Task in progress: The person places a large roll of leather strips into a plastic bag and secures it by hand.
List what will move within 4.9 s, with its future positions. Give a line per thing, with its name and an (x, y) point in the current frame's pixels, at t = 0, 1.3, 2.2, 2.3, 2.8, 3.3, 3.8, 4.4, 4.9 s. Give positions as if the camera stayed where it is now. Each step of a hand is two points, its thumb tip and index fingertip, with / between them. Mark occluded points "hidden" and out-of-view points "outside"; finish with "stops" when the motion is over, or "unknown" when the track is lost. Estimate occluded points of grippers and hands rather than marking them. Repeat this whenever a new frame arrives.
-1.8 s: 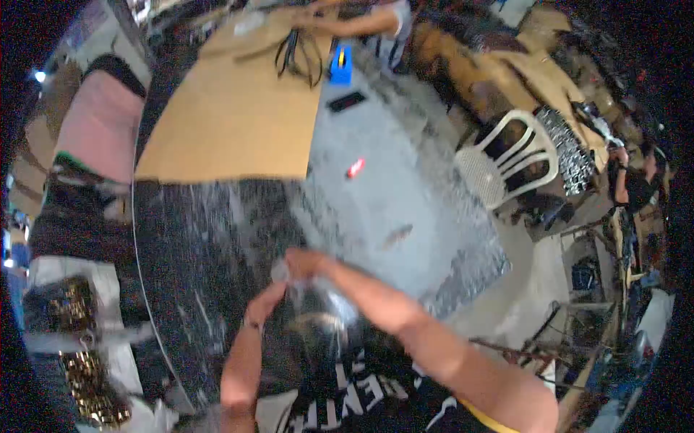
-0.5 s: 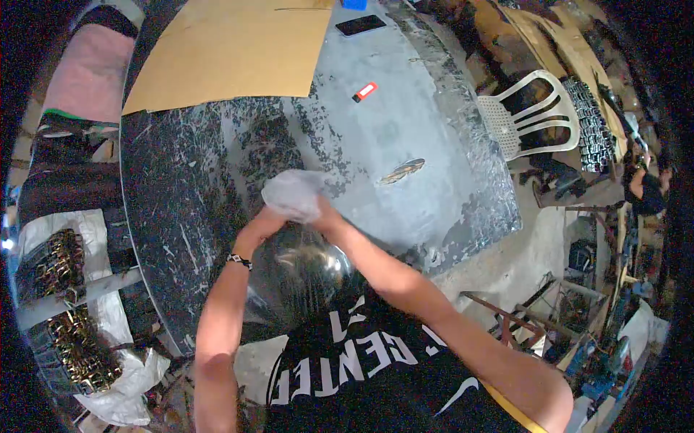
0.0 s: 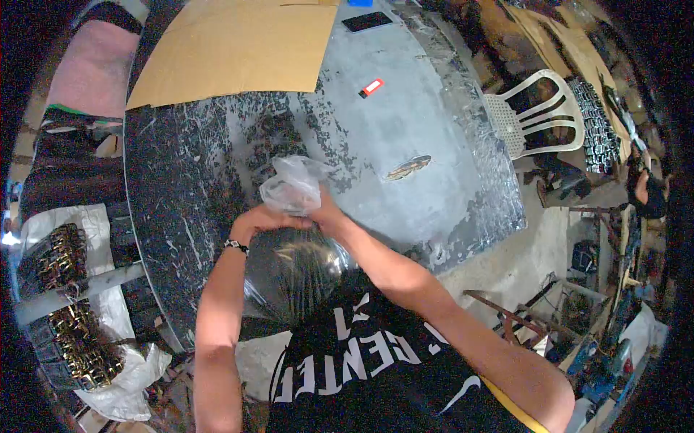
roll of black leather strips in a clear plastic bag: (298, 265) (287, 258) (300, 260) (308, 256) (308, 250) (305, 252) (300, 260) (303, 261) (294, 269)
left hand: (309, 229)/(309, 204) (240, 213)/(252, 213) (222, 226)/(245, 218) (236, 224)/(256, 219) (262, 192)/(279, 199) (285, 192)/(290, 184) (283, 182)/(305, 186) (239, 210)/(244, 204) (267, 235)/(271, 216)
right hand: (286, 194)/(284, 184) (277, 222)/(285, 219) (334, 257)/(316, 223) (335, 251)/(318, 220) (341, 244)/(328, 222) (278, 216)/(300, 214) (277, 224)/(274, 215) (274, 219)/(272, 208) (273, 225)/(264, 216)

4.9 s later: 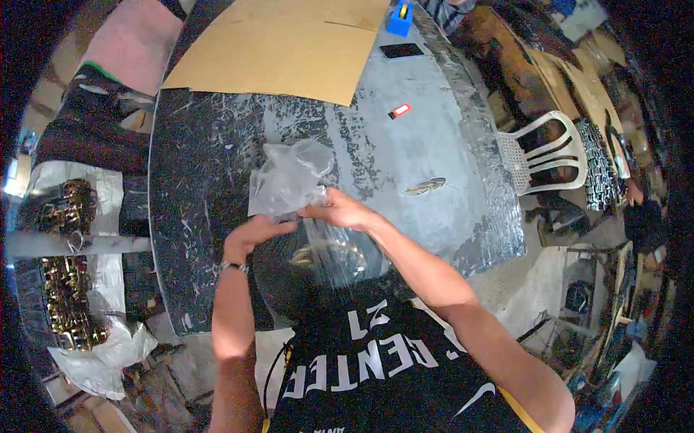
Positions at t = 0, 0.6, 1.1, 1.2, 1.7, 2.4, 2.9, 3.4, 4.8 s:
roll of black leather strips in a clear plastic bag: (314, 260) (330, 265) (341, 284) (351, 274) hidden hidden (492, 264) (426, 354) (357, 300)
left hand: (295, 222)/(297, 209) (312, 220)/(308, 200) (334, 232)/(333, 210) (314, 229)/(317, 204) unknown
right hand: (303, 214)/(295, 205) (282, 206)/(302, 200) (263, 267)/(285, 246) (240, 263)/(254, 234) (625, 97)/outside unknown

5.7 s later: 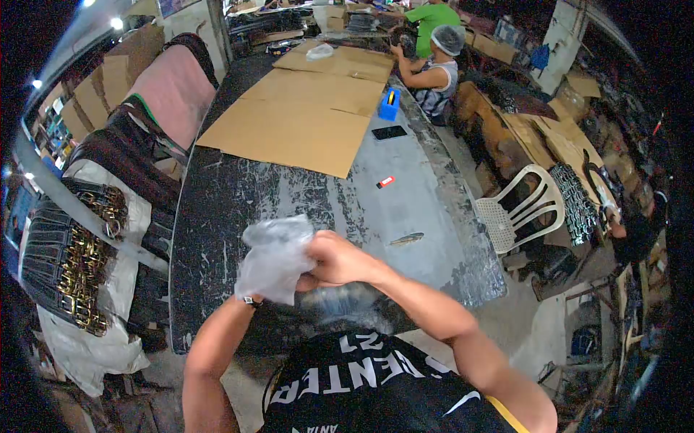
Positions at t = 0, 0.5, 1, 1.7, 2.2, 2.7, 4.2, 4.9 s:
roll of black leather strips in a clear plastic bag: (336, 305) (337, 276) (337, 187) (346, 195) (345, 233) (359, 285) (343, 308) (331, 303)
left hand: (317, 282)/(316, 253) (286, 262)/(294, 227) (314, 111)/(311, 102) (336, 110)/(348, 106) (355, 172)/(360, 145) (367, 243)/(383, 231) (326, 276)/(325, 253) (272, 255)/(300, 245)
right hand: (305, 268)/(300, 261) (274, 241)/(287, 237) (299, 81)/(298, 72) (382, 111)/(361, 38) (347, 219)/(331, 155) (330, 256)/(319, 252) (319, 270)/(313, 255) (314, 242)/(295, 248)

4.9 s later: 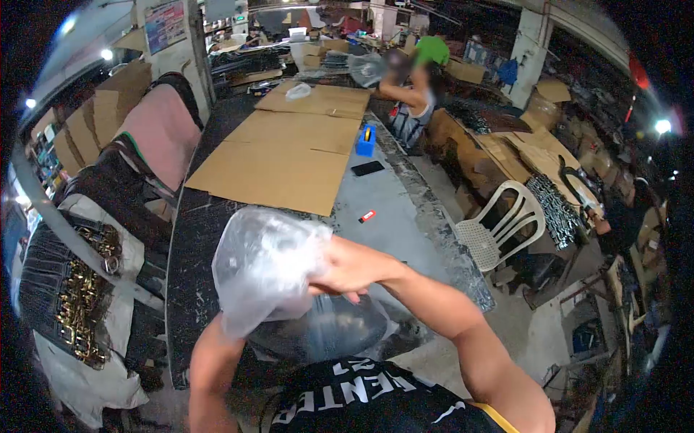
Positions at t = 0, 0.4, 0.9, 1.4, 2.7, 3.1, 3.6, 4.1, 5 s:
roll of black leather strips in a clear plastic bag: (323, 325) (307, 300) (307, 273) (317, 254) (318, 265) (329, 271) (319, 247) (336, 269) (337, 269)
left hand: (270, 286)/(293, 278) (325, 264)/(343, 274) (307, 228)/(324, 231) (318, 195)/(341, 203) (344, 218)/(358, 201) (326, 185)/(320, 228) (274, 135)/(267, 192) (278, 160)/(272, 219) (276, 133)/(282, 209)
right hand: (305, 273)/(289, 279) (410, 125)/(371, 95) (316, 132)/(308, 60) (291, 141)/(278, 87) (280, 207)/(288, 196) (285, 23)/(293, 0) (378, 241)/(354, 232) (395, 199)/(404, 173) (370, 241)/(352, 205)

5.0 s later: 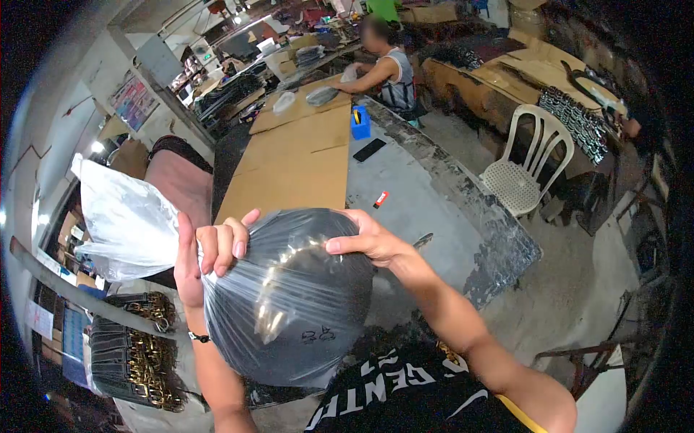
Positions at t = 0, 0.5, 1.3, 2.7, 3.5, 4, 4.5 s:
roll of black leather strips in a clear plastic bag: (288, 294) (267, 269) (316, 244) (263, 260) (286, 257) (291, 232) (285, 259)
left hand: (179, 212)/(202, 270) (174, 174)/(186, 211) (231, 185)/(287, 163) (214, 191)/(243, 187) (229, 175)/(262, 177) (210, 157)/(251, 161) (224, 181)/(266, 172)
right hand: (329, 250)/(311, 217) (351, 284)/(351, 250) (361, 272)/(334, 287) (331, 298)/(326, 272) (345, 286)/(332, 254) (360, 257)/(346, 252) (361, 277)/(355, 285)

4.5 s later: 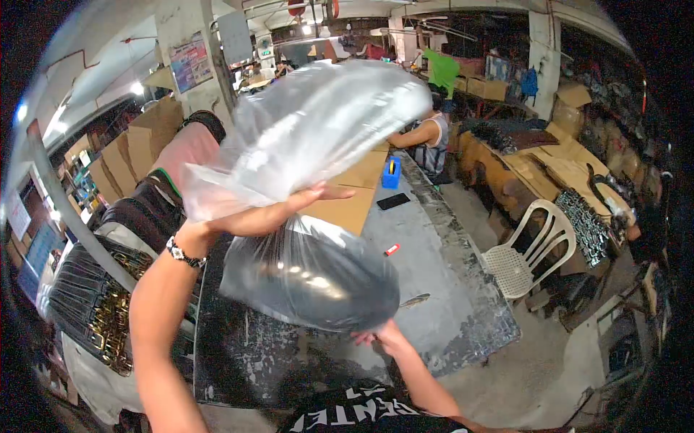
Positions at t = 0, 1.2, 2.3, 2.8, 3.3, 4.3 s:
roll of black leather strips in a clear plastic bag: (314, 275) (322, 357) (287, 311) (284, 323) (283, 325) (316, 312)
left hand: (315, 187)/(349, 194) (338, 326)/(339, 318) (283, 275)/(285, 294) (278, 291)/(287, 308) (286, 298)/(287, 297) (289, 289)/(285, 285)
right hand: (364, 313)/(355, 319) (344, 315)/(343, 309) (281, 250)/(292, 233) (281, 259)/(293, 246) (286, 256)/(296, 243) (327, 257)/(326, 251)

